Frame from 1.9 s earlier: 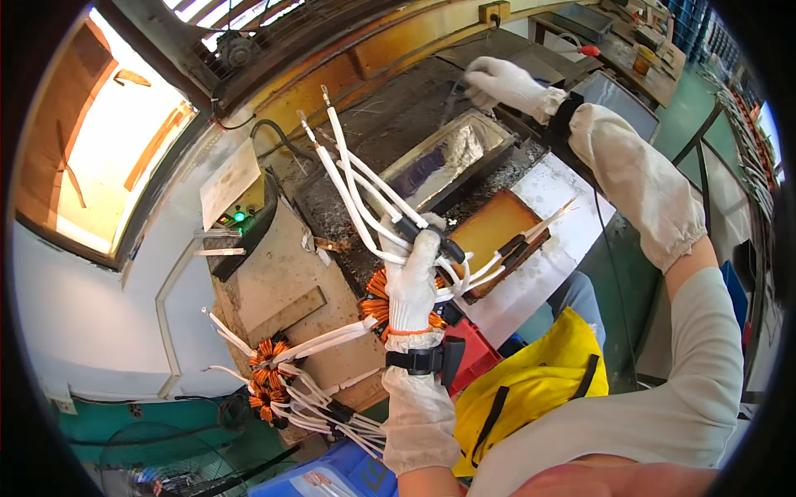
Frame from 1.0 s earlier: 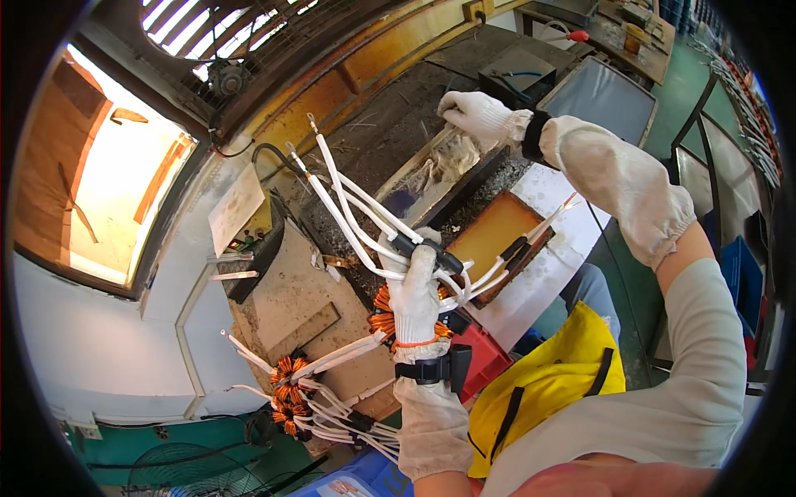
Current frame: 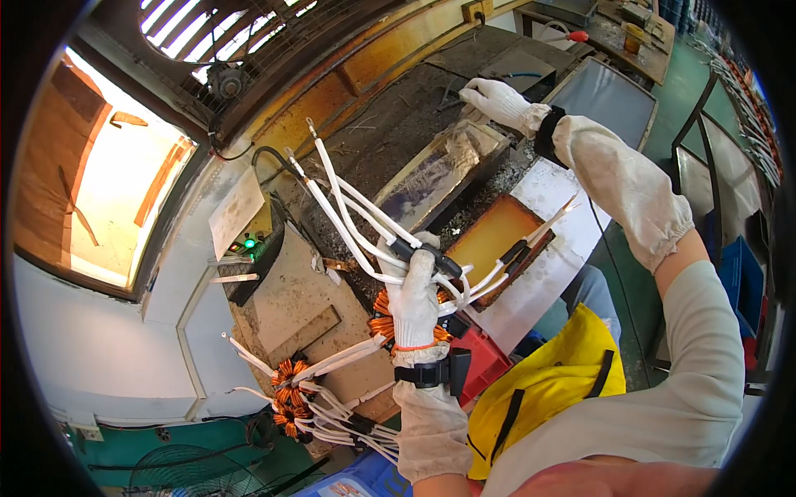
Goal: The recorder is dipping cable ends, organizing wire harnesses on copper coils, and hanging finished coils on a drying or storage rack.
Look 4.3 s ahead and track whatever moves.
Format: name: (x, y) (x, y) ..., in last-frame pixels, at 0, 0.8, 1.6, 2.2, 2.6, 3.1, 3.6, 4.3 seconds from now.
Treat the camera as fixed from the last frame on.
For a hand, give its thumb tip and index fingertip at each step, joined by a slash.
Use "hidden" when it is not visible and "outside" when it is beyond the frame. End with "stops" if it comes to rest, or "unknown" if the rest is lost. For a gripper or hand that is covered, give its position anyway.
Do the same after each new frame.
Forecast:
copper toroid coil with white cables: (409, 290) (410, 289) (410, 290) (409, 289) (410, 293) (412, 292) (409, 286) (418, 307)
thin metal scraper: (456, 116) (480, 122) (502, 112) (515, 101) (540, 98) (556, 139) stops
left hand: (424, 255)/(411, 233) (423, 252)/(409, 231) (420, 253)/(410, 233) (421, 252)/(409, 233) (419, 253)/(407, 236) (409, 252)/(398, 232) (407, 242)/(402, 228) (419, 268)/(413, 250)
right hand: (464, 91)/(467, 95) (494, 100)/(492, 102) (518, 94)/(512, 98) (527, 84)/(523, 87) (551, 85)/(548, 85) (573, 147)/(562, 146) (515, 239)/(510, 254) (513, 266)/(508, 273)

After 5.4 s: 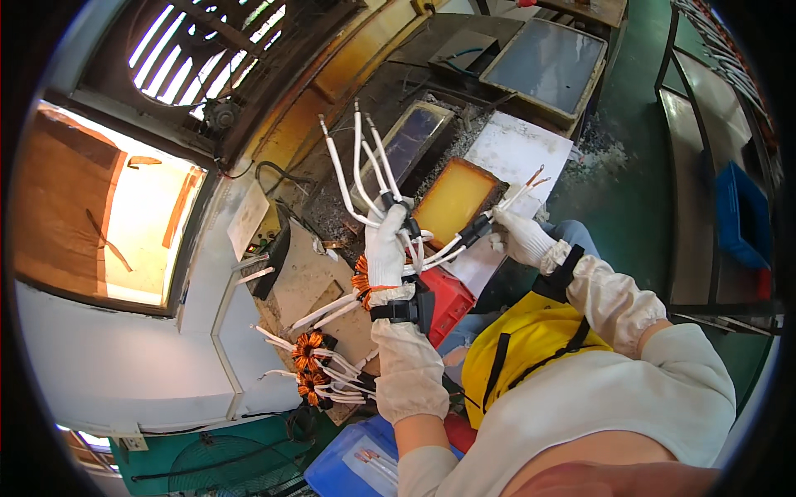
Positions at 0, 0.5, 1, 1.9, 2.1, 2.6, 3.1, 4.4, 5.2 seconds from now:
left hand: (397, 207)/(400, 197) (374, 215)/(378, 202) (366, 214)/(370, 203) (369, 214)/(369, 200) (369, 215)/(370, 202) (370, 215)/(370, 201) (370, 214)/(371, 201) (374, 211)/(375, 199) (375, 207)/(373, 194)
right hand: (496, 207)/(493, 219) (488, 179)/(478, 198) (491, 200)/(484, 207) (476, 222)/(473, 210) (479, 223)/(480, 213) (487, 204)/(485, 205) (469, 168)/(466, 190) (427, 165)/(428, 179) (412, 173)/(414, 180)

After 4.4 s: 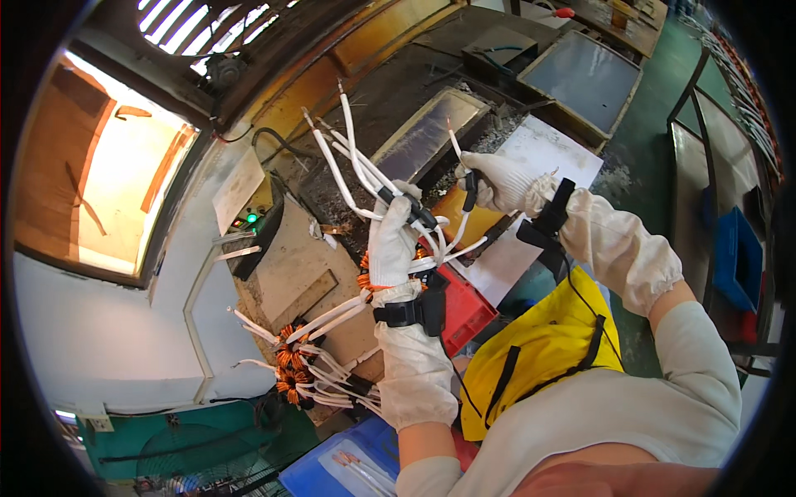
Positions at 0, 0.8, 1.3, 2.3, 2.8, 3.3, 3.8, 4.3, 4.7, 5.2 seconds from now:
right hand: (462, 159)/(461, 174) (436, 164)/(437, 172) (438, 165)/(438, 175) (438, 166)/(439, 175) (438, 166)/(441, 176) (435, 170)/(436, 178) (433, 157)/(431, 164) (412, 155)/(413, 153) (399, 171)/(401, 167) (396, 174)/(388, 173)

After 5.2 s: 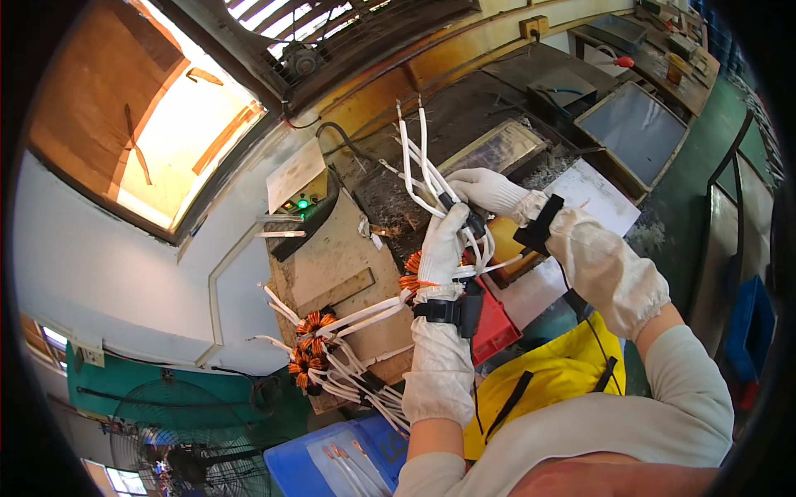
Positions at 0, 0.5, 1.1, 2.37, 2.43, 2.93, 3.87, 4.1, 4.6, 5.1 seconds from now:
right hand: (453, 190)/(445, 187) (402, 215)/(396, 193) (465, 261)/(460, 248) (557, 206)/(543, 224) (556, 205)/(543, 222) (538, 224)/(540, 243) (541, 208)/(535, 228) (524, 200)/(512, 213) (499, 191)/(492, 200) (494, 192)/(489, 200)

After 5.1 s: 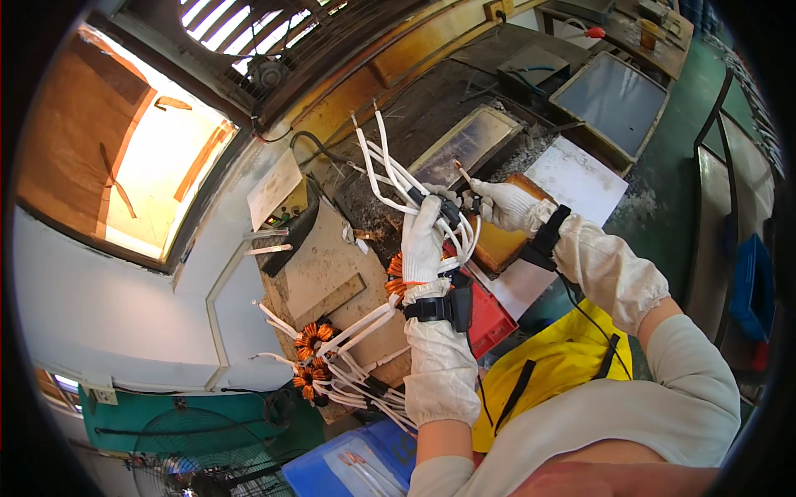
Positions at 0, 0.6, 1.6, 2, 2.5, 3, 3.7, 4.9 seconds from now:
copper toroid coil with white cables: (424, 248) (426, 248) (426, 247) (426, 248) (427, 247) (426, 248) (425, 248) (434, 264)
left hand: (432, 199)/(434, 188) (434, 199)/(436, 190) (434, 199)/(434, 187) (434, 200)/(434, 188) (434, 199)/(435, 187) (435, 200)/(434, 190) (436, 200)/(436, 188) (431, 274)/(413, 260)
right hand: (474, 181)/(470, 190) (476, 181)/(472, 190) (476, 181)/(473, 189) (477, 182)/(474, 191) (482, 180)/(478, 191) (480, 194)/(473, 194) (471, 193)/(471, 186) (457, 212)/(452, 191)

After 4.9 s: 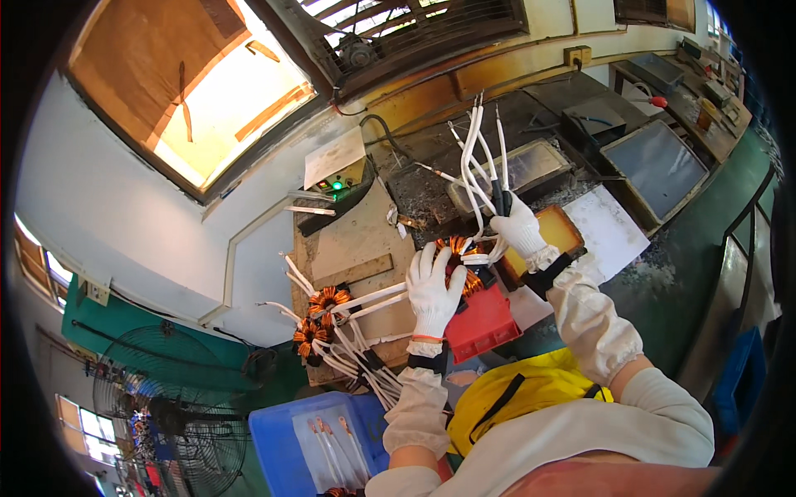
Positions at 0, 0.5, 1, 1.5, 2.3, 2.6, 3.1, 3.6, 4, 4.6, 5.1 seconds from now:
left hand: (458, 268)/(446, 251) (445, 269)/(444, 267) (448, 258)/(444, 253) (488, 195)/(480, 181) (471, 262)/(455, 241) (457, 271)/(454, 268) (452, 269)/(449, 268) (452, 269)/(451, 268) (453, 268)/(451, 266) (321, 311)/(315, 300) (307, 313)/(302, 311)
right hand: (495, 222)/(495, 203) (495, 218)/(495, 202) (497, 220)/(498, 203) (484, 224)/(484, 201) (492, 216)/(494, 202) (499, 212)/(501, 200) (502, 208)/(506, 204) (504, 208)/(508, 203) (505, 206)/(508, 202) (510, 206)/(514, 198) (510, 205)/(515, 198)

